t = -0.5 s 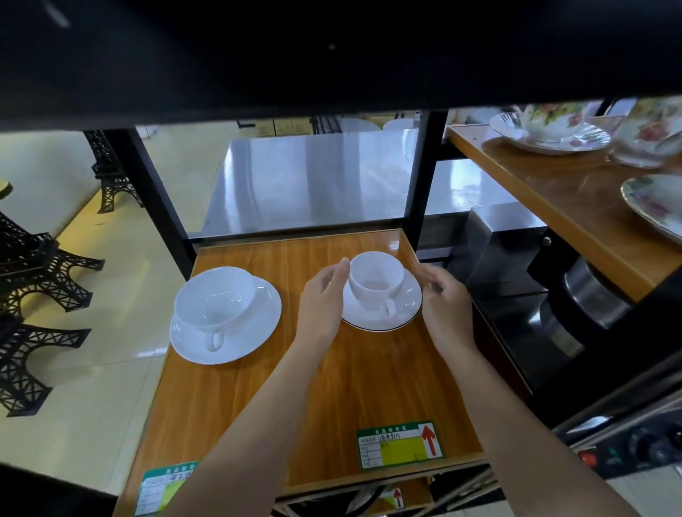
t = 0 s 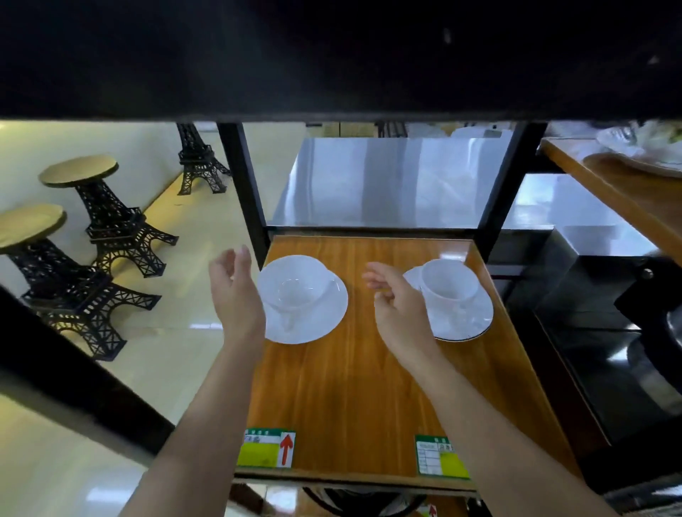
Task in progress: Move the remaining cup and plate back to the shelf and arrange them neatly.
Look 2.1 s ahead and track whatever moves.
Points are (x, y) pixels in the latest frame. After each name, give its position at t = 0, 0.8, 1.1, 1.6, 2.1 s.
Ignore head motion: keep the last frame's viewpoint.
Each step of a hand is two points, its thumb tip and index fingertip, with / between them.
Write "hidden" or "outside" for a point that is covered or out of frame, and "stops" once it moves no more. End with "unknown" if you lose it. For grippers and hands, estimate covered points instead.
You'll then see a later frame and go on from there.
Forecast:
plain white cup and saucer: (299, 297) (292, 298) (297, 297) (309, 298) (317, 297)
left hand: (242, 248)/(240, 247) (245, 273)/(275, 276) (247, 303)/(237, 296) (255, 310)/(266, 307) (262, 301)/(268, 299)
right hand: (373, 289)/(362, 262) (315, 287)/(323, 270) (337, 302)/(353, 297) (345, 317)/(352, 300) (355, 313)/(360, 304)

